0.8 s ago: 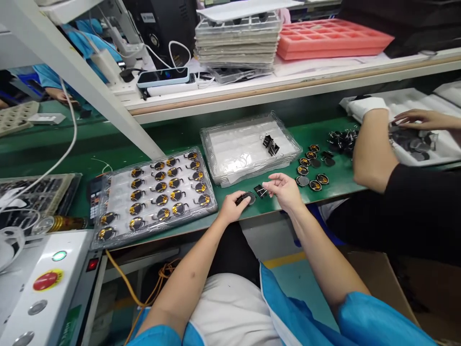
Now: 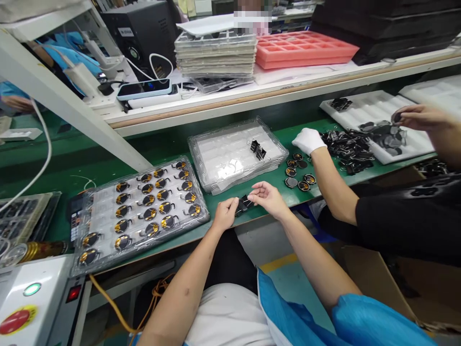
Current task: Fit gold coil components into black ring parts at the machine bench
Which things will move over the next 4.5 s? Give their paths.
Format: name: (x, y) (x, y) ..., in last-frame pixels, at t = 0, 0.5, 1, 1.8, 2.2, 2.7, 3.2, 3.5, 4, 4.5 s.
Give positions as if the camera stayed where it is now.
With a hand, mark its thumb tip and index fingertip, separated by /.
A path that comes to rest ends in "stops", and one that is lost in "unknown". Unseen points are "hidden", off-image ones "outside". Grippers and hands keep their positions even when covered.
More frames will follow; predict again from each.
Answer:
round watch part with binder clip: (239, 207) (275, 142) (267, 146) stops
black binder clip: (246, 202) (281, 147) hidden hidden hidden hidden hidden hidden hidden hidden
round metal-rimmed watch part: (303, 185) (303, 185) (303, 185) (303, 185) (303, 185) (309, 182) (295, 190) (258, 193) (249, 194) (249, 199)
thin dark round pad: hidden hidden hidden (313, 156) (310, 172) (305, 184) (287, 191) (250, 193) (246, 195) (245, 200)
black binder clip: hidden hidden hidden hidden (310, 153) (310, 153) (310, 153) (310, 153) (313, 153) (261, 196)
left hand: (240, 199)/(242, 209) (230, 194)/(237, 198) (231, 194)/(236, 198) (230, 193)/(236, 200) (232, 193)/(235, 199) (232, 193)/(235, 200) (236, 195)/(238, 201) (254, 208)/(248, 192) (250, 200)/(246, 188) (249, 206)/(244, 191)
right hand: (246, 198)/(253, 189) (282, 151)/(288, 156) (292, 148)/(290, 149) (311, 162)/(316, 156) (310, 165)/(308, 168) (301, 185)/(308, 181) (284, 196)/(282, 191) (275, 181)/(275, 176) (303, 155)/(307, 151) (262, 194)/(266, 191)

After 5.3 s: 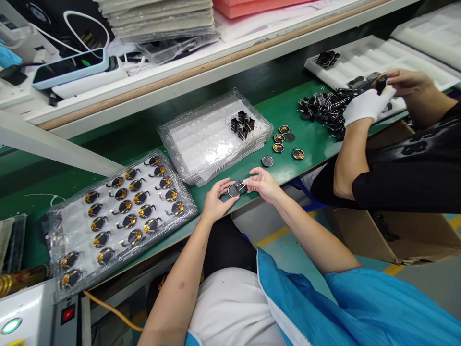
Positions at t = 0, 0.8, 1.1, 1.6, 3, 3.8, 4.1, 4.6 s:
round metal-rimmed watch part: (233, 190) (223, 189) (218, 188) (225, 191) (253, 113) (255, 120) stops
thin dark round pad: (233, 190) (222, 188) (218, 187) (225, 190) hidden hidden hidden hidden
black binder clip: (241, 187) (226, 192) (221, 192) (220, 192) (252, 111) hidden hidden hidden
black binder clip: hidden hidden hidden (238, 180) (261, 118) hidden hidden hidden
round metal-rimmed watch part with gold coil: hidden hidden hidden hidden hidden (278, 140) (269, 152) (238, 185)
left hand: (239, 199)/(229, 180) (225, 185)/(224, 191) (218, 183)/(223, 188) (228, 188)/(228, 189) (222, 186)/(227, 185) (222, 184)/(226, 187) (226, 187)/(227, 187) (242, 194)/(237, 180)
right hand: (242, 181)/(250, 174) (299, 122)/(303, 116) (307, 119)/(314, 113) (236, 180)/(244, 176) (262, 118)/(272, 116) (278, 132)/(285, 125) (263, 154)/(270, 146) (271, 151)/(271, 148)

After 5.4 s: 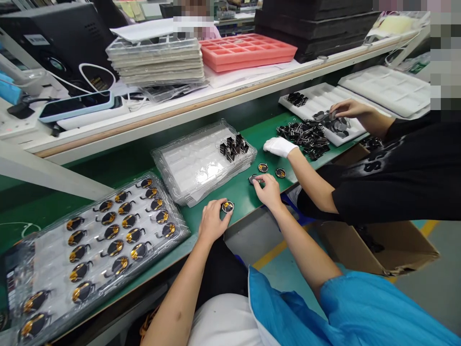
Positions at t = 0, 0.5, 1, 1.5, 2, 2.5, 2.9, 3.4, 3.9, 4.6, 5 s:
round metal-rimmed watch part with gold coil: (227, 206) (228, 205) (228, 206) (227, 209) (227, 208) (227, 210) (229, 209) (223, 209) (214, 209) (210, 219) (212, 221)
thin dark round pad: hidden hidden hidden (227, 208) (227, 207) (227, 209) (228, 208) (223, 208) (214, 208) (210, 218) (212, 220)
black binder clip: hidden hidden hidden hidden hidden (291, 140) (254, 165) (237, 182) (239, 194) (227, 212) (221, 218)
black binder clip: hidden hidden hidden hidden hidden hidden hidden (240, 196) (231, 211) stops
left hand: (229, 212)/(227, 201) (231, 212)/(227, 201) (233, 214)/(229, 201) (233, 214)/(224, 194) (231, 211)/(229, 205) (231, 213)/(230, 206) (235, 214)/(230, 203) (230, 216)/(225, 198) (225, 207)/(217, 201) (213, 216)/(208, 207) (217, 220)/(212, 211)
right hand: (255, 179)/(256, 180) (276, 153)/(277, 154) unknown

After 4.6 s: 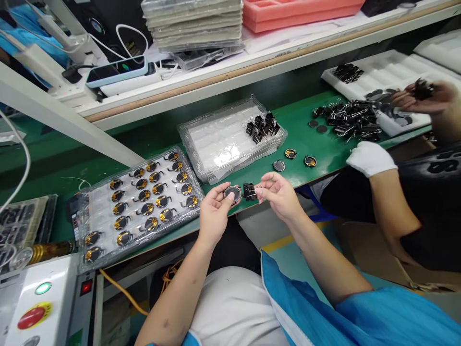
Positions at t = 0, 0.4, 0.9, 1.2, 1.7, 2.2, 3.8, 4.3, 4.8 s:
round metal-rimmed watch part with gold coil: (232, 195) (233, 197) (222, 205) (231, 209) (236, 209) (232, 209) hidden (251, 132) (248, 131)
thin dark round pad: (232, 194) (233, 196) (221, 204) (231, 208) (236, 208) (232, 209) hidden hidden hidden
black binder clip: (249, 191) (243, 197) (230, 212) (233, 222) (230, 216) (227, 215) hidden hidden hidden
black binder clip: (253, 191) (253, 191) (253, 191) (250, 189) (244, 199) (238, 205) hidden hidden hidden
left hand: (235, 193)/(230, 184) (239, 197)/(233, 188) (226, 197)/(224, 197) (237, 204)/(237, 203) (243, 211)/(243, 202) (241, 213)/(243, 205) (200, 295)/(199, 288) (202, 294)/(200, 288) (201, 291)/(200, 286)
right hand: (255, 190)/(262, 182) (248, 196)/(263, 187) (248, 190)/(249, 187) (248, 184)/(253, 188) (248, 187)/(257, 182) (240, 197)/(249, 189) unknown

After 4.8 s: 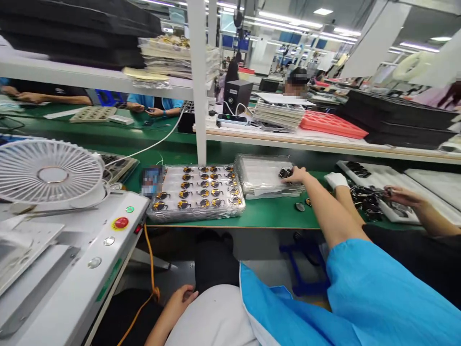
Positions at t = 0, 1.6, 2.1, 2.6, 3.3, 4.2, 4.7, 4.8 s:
black ring part: hidden hidden outside outside outside (87, 236) (147, 237) (132, 272)
left hand: (202, 291)/(198, 291) outside unknown

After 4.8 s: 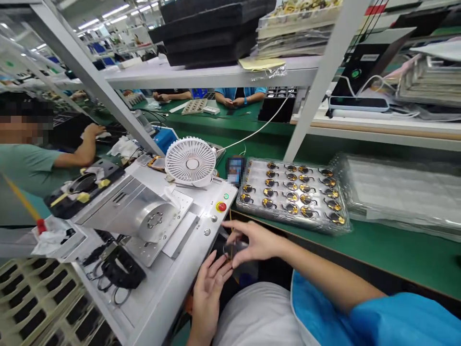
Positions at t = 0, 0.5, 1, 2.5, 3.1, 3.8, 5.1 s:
black ring part: (230, 250) (228, 263) (223, 274) hidden hidden (214, 272) (216, 274)
black disc with gold coil: (248, 188) (248, 188) (246, 195) (208, 240) (224, 243) (219, 268) (217, 273)
left hand: (218, 275)/(216, 255) (232, 268)/(225, 248) (225, 280)/(220, 258) (236, 291)/(214, 254) (238, 289)/(227, 254) (218, 289)/(206, 258) (222, 291)/(203, 264)
right hand: (230, 263)/(218, 222) (245, 197)/(244, 191) (245, 197)/(240, 195) (204, 253)/(207, 251) (217, 253)/(222, 246) (211, 273)/(226, 263) (214, 278)/(220, 258)

